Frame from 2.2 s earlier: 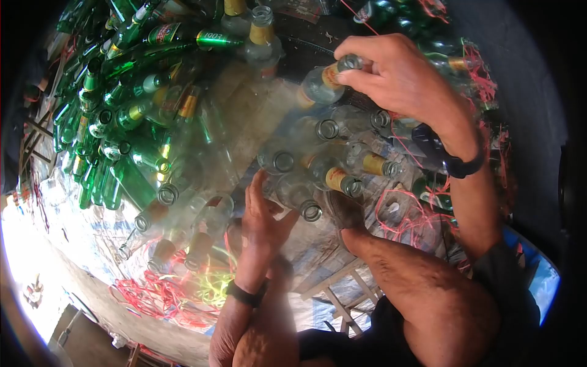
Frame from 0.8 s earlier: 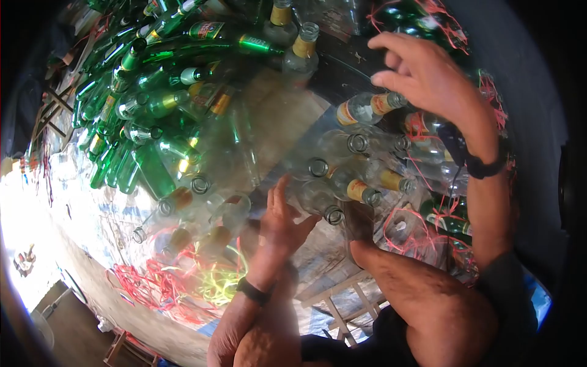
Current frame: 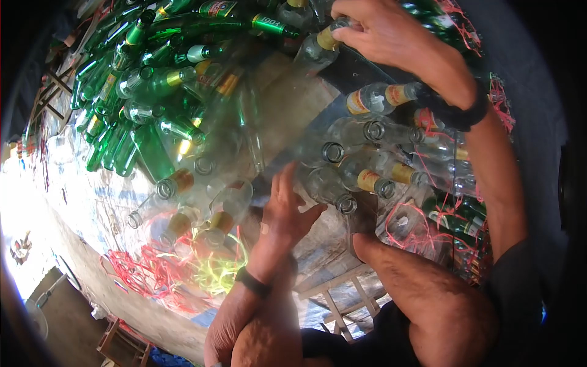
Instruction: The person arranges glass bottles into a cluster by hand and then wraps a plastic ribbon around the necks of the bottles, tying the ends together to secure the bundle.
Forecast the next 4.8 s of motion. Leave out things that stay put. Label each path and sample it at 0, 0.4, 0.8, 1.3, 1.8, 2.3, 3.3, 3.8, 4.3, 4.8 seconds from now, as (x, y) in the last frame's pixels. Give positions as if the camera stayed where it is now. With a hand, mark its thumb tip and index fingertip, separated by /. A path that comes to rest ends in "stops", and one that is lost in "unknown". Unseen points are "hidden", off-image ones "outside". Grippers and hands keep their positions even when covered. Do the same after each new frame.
clear glass bottle with yellow neck label: (318, 50) (334, 77) (341, 91) (348, 95) stops
plain clear glass bottle: (248, 119) (248, 119) (248, 119) (248, 119) (248, 119) (250, 121) (256, 123) (255, 125) (256, 122) (264, 107)
plain clear glass bottle: (215, 150) (215, 150) (215, 150) (215, 150) (215, 150) (215, 150) (226, 146) (228, 143) (229, 143) (209, 144)
left hand: (321, 205)/(294, 159) (312, 202)/(294, 162) (290, 188)/(273, 159) (278, 178)/(266, 151) (272, 166)/(257, 146) (263, 159)/(247, 144) (268, 165)/(262, 142) (269, 164)/(262, 142) (271, 160)/(269, 141) (274, 150)/(276, 142)
right hand: (347, 35)/(359, 30) (354, 61)/(351, 40) (369, 80)/(367, 61) (383, 91)/(384, 72) (420, 75)/(412, 66) (385, 107)/(376, 85) (394, 112)/(390, 99) stops

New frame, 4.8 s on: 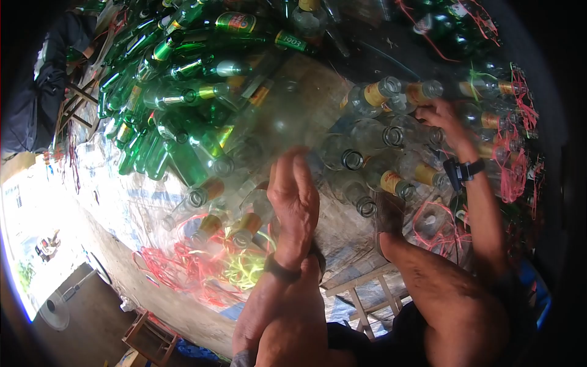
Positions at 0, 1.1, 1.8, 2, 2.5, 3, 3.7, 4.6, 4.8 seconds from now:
plain clear glass bottle: (286, 115) (308, 116) (312, 108) (315, 105) (329, 105) (344, 109) (335, 113) stops
left hand: (298, 155)/(301, 146) (321, 142)/(312, 121) (316, 115)/(304, 91) (323, 115)/(311, 95) (339, 114)/(328, 93) (352, 120)/(339, 96) (309, 112)/(305, 105) (315, 123)/(307, 114) (318, 123)/(309, 115)
right hand: (421, 109)/(416, 98) (427, 107)/(421, 93) (424, 113)/(420, 100) (423, 115)/(418, 102) (418, 114)/(412, 103) (410, 114)/(404, 104) (398, 111)/(392, 88) (394, 112)/(388, 94) (394, 113)/(389, 93)

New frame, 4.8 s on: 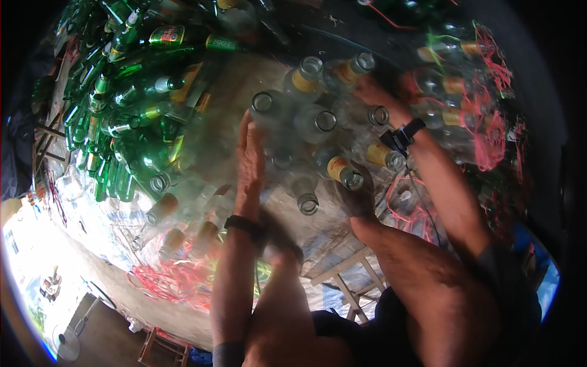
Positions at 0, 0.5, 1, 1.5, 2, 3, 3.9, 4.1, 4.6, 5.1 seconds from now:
clear glass bottle with yellow neck and body labels: (235, 13) (235, 13) (235, 13) (235, 13) (235, 13) (335, 12) (400, 58) stops
left hand: (255, 120)/(251, 112) (258, 141)/(256, 128) (255, 135)/(261, 128) (250, 150)/(258, 137) (255, 158)/(263, 149) (261, 159)/(267, 152) (269, 181)/(268, 165) (281, 194)/(277, 178) (283, 224)/(278, 203) (292, 276)/(283, 250)
right hand: (342, 92)/(335, 72) (361, 122)/(354, 86) (355, 114)/(344, 97) (386, 42)/(380, 31) outside outside (448, 55)/(440, 48) (435, 52)/(426, 32) (462, 89)/(463, 73) (390, 215)/(385, 211)

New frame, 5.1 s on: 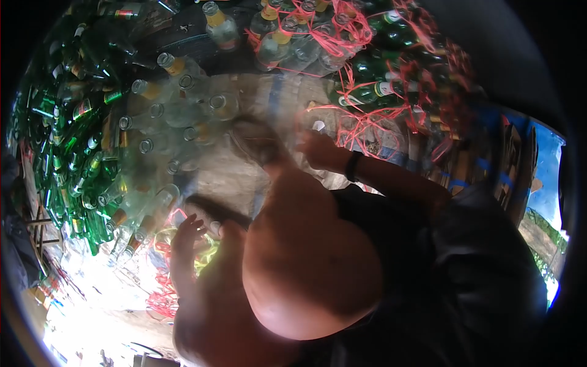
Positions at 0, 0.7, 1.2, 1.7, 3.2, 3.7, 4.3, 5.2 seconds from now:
red plastic ribbon: hidden (422, 295) (390, 286) (394, 284) (382, 353) (368, 365) (356, 345) outside
left hand: (201, 227)/(199, 213) (323, 241)/(275, 241) (396, 219)/(355, 249) (395, 224)/(369, 258) outside outside outside outside
right hand: (308, 149)/(301, 148) (327, 166)/(326, 163) (370, 124)/(365, 103) (384, 125)/(382, 111) (422, 319)/(416, 312) (476, 266)/(458, 259) (503, 173)/(482, 166) (423, 365)/(421, 354)

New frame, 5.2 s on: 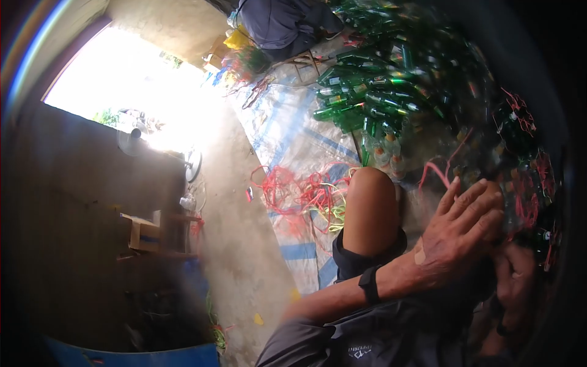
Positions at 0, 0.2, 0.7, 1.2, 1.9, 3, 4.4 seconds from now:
red plastic ribbon: (437, 172) (435, 207) (493, 209) (480, 138) (461, 122) hidden (427, 174)
left hand: (484, 241)/(497, 208) (486, 250)/(494, 226) (475, 207)/(467, 215) (451, 126)/(447, 136) (434, 114)/(434, 120) (429, 150)/(429, 155) (428, 183)/(427, 188)
right hand: (499, 253)/(497, 255) (495, 247)/(495, 251) (514, 211)/(513, 216) (512, 145)/(511, 154) (486, 131)/(488, 136) (475, 161)/(475, 161) (466, 201)/(465, 199)

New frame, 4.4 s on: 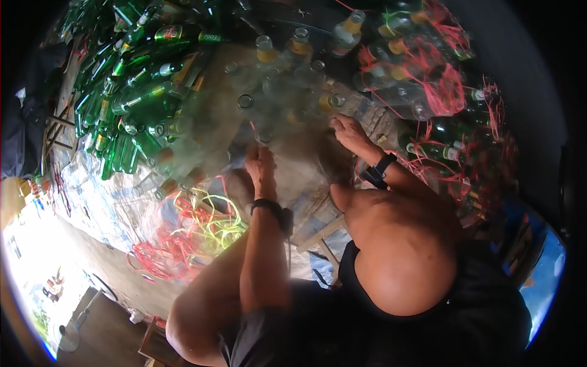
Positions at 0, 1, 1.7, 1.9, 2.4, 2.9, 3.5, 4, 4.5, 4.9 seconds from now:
red plastic ribbon: (254, 130) (330, 130) (330, 136) (330, 134) (326, 131) (328, 130) (340, 155) stops
left hand: (264, 140)/(268, 147) (297, 154)/(299, 150) (320, 143)/(322, 142) (317, 133)/(327, 138) (320, 135)/(321, 140) (326, 131)/(326, 131) (327, 124)/(324, 124) (325, 125)/(319, 126) (324, 125)/(318, 129) (325, 121)/(320, 124)
right hand: (334, 119)/(330, 115) (328, 146)/(330, 146) (328, 157)/(326, 155) (327, 157)/(326, 161) (329, 137)/(326, 132) (335, 127)/(335, 135) (338, 122)/(338, 126) (339, 120)/(339, 125) (339, 113)/(349, 121) (343, 111)/(350, 118)

